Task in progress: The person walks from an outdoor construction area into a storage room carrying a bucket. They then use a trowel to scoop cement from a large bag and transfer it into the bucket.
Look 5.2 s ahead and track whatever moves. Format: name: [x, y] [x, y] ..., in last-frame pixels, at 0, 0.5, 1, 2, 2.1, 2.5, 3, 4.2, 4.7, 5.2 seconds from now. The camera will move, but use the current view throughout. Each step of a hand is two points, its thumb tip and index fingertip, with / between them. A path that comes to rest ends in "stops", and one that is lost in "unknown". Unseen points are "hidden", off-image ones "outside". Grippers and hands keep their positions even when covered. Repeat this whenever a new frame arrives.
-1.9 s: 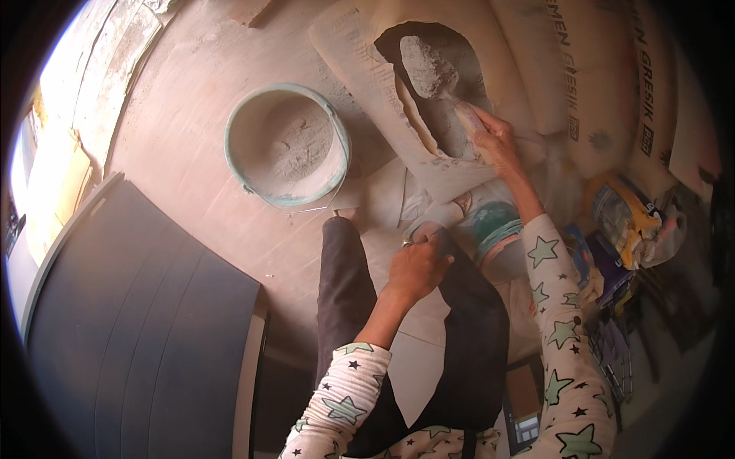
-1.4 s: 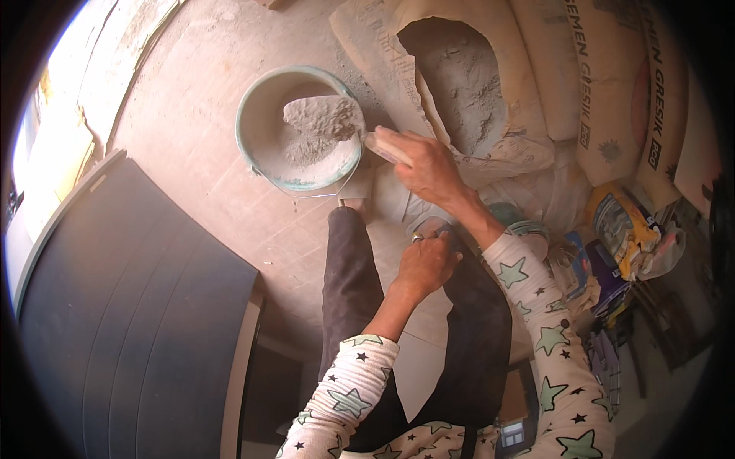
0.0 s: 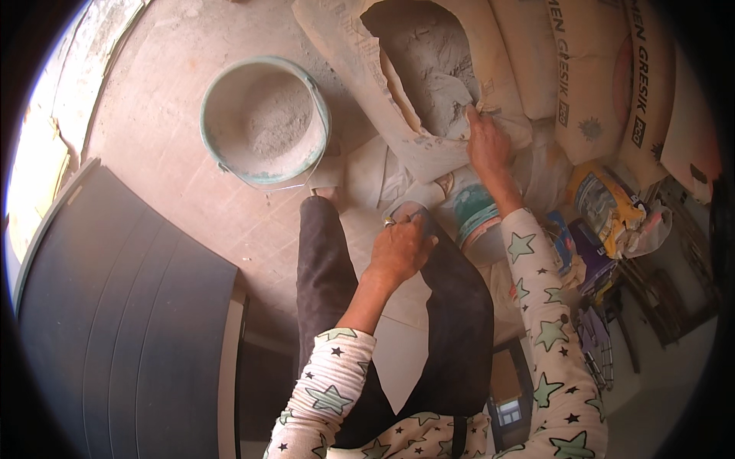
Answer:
metal trowel with wooden handle: [458, 99] [453, 112] [475, 139] [464, 138] [454, 138] [460, 137] [472, 134] [463, 141] [474, 134] [462, 134]
right hand: [476, 128]/[471, 109] [473, 111]/[472, 110] [469, 158]/[471, 151] [479, 143]/[479, 142] [472, 143]/[473, 142] [471, 164]/[471, 160] [495, 174]/[485, 152] [471, 162]/[476, 154] [492, 162]/[487, 149] [488, 150]/[487, 148]

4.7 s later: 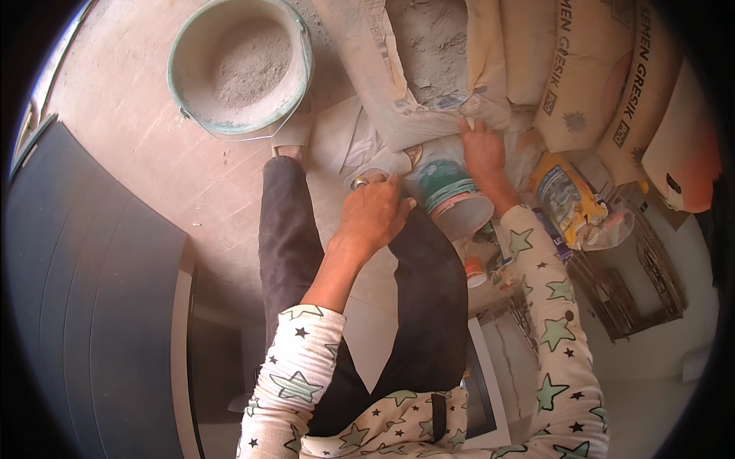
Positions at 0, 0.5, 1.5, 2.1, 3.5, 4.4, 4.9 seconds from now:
metal trowel with wooden handle: [457, 107] [448, 103] [476, 115] [470, 98] [466, 80] stops
right hand: [472, 138]/[469, 124] [473, 123]/[472, 120] [481, 141]/[481, 126] [481, 139]/[476, 111] [453, 103]/[465, 90] [475, 107]/[476, 92] [476, 98]/[472, 100]

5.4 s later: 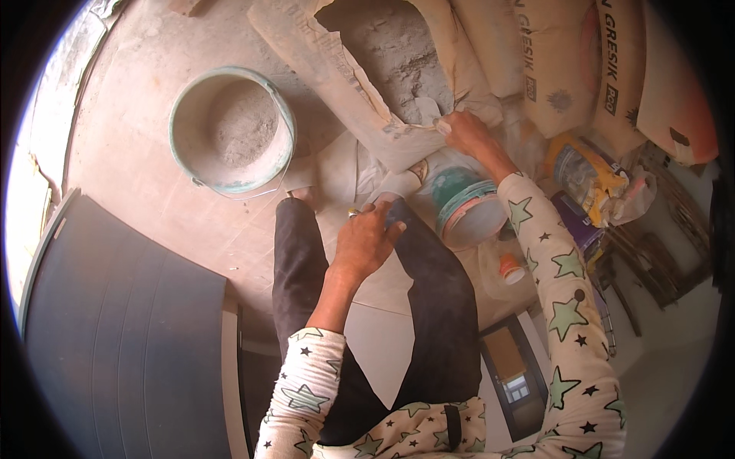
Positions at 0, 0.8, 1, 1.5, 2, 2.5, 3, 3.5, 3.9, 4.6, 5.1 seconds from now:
metal trowel with wooden handle: [433, 116] [371, 100] [368, 98] [357, 83] [370, 64] [331, 79] [231, 122] [321, 85] [424, 64] [383, 73] [370, 84]
left hand: [402, 225]/[387, 205] [402, 228]/[389, 208] [399, 228]/[387, 207] [404, 229]/[391, 207] [393, 222]/[381, 202] [380, 204]/[367, 188] [393, 222]/[382, 213] [392, 215]/[378, 201] [396, 223]/[382, 205] [406, 234]/[394, 215] [406, 237]/[393, 217]
right hand: [449, 133]/[444, 124] [380, 118]/[371, 107] [379, 113]/[371, 104] [370, 93]/[361, 86] [399, 96]/[391, 83] [380, 110]/[365, 91] [280, 136]/[257, 120] [368, 127]/[353, 93] [421, 106]/[429, 81] [403, 105]/[397, 82] [387, 98]/[372, 82]

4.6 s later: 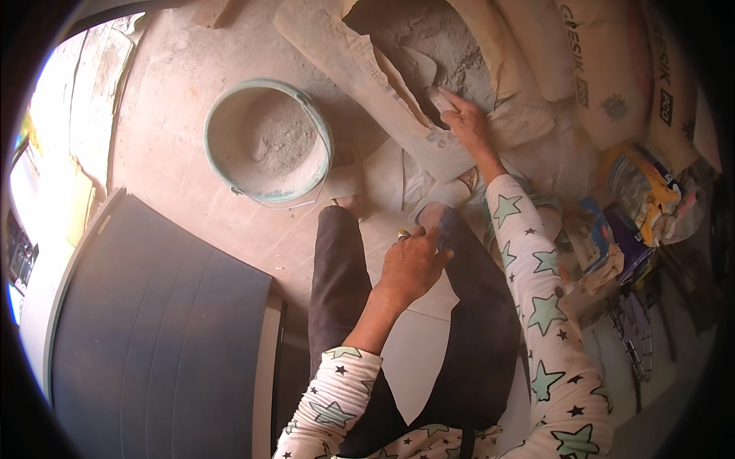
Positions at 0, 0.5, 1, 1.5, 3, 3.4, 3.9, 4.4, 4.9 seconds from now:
metal trowel with wooden handle: [425, 80] [412, 93] [415, 74] [352, 87] [446, 33] [411, 46] [407, 58] [405, 69] [418, 54]
left hand: [447, 254]/[436, 232] [446, 256]/[435, 234] [435, 240]/[422, 220] [421, 224]/[409, 209] [458, 255]/[445, 231] [456, 261]/[444, 236] [461, 266]/[452, 239] [450, 256]/[438, 229] [436, 241]/[425, 217]
right hand: [448, 114]/[441, 90] [429, 107]/[415, 90] [455, 106]/[440, 88] [405, 117]/[385, 92] [453, 65]/[456, 45] [436, 82]/[429, 59] [415, 70]/[410, 56] [417, 82]/[401, 67] [456, 90]/[442, 69]

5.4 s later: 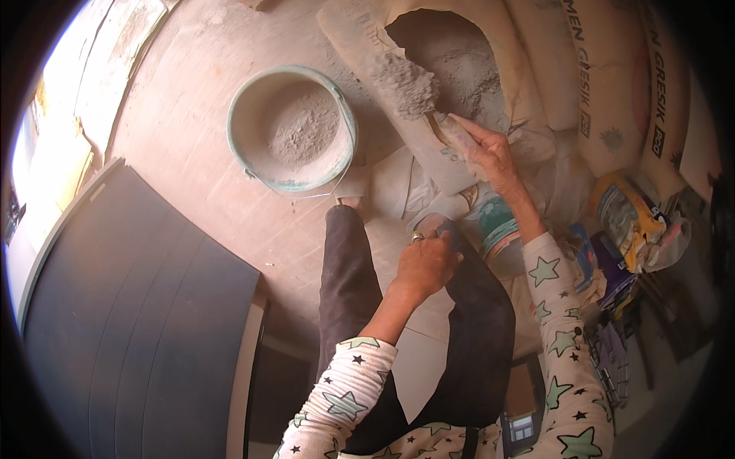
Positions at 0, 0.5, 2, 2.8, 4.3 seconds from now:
metal trowel with wooden handle: [423, 103] [323, 133] [467, 55] [459, 102] [322, 148]
left hand: [457, 256]/[444, 240] [464, 264]/[454, 253] [486, 294]/[479, 270] [480, 290]/[471, 265] [466, 271]/[457, 264]
right hand: [468, 149]/[453, 119] [379, 161]/[350, 134] [480, 95]/[478, 66] [473, 117]/[457, 97] [371, 166]/[341, 151]

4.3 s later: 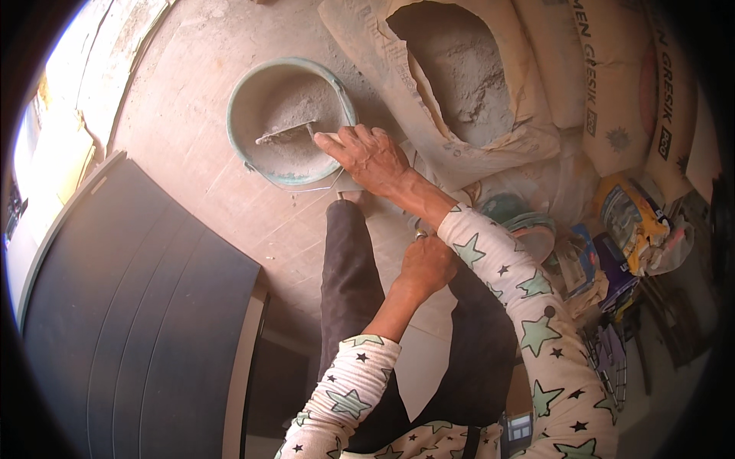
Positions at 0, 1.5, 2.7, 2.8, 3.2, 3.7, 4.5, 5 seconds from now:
metal trowel with wooden handle: [301, 131] [497, 91] [507, 141] [509, 141] [497, 141] [494, 144] [481, 149] [475, 149]
left hand: [452, 258]/[443, 251] [451, 252]/[441, 236] [451, 250]/[440, 234] [451, 249]/[442, 229] [452, 248]/[443, 227] [455, 247]/[445, 226] [459, 249]/[448, 230] [463, 252]/[451, 234]
right hand: [351, 148]/[319, 133] [510, 112]/[509, 101] [523, 151]/[514, 139] [524, 152]/[514, 138] [517, 154]/[505, 145] [510, 157]/[501, 151] [498, 167]/[485, 151] [490, 172]/[478, 149]

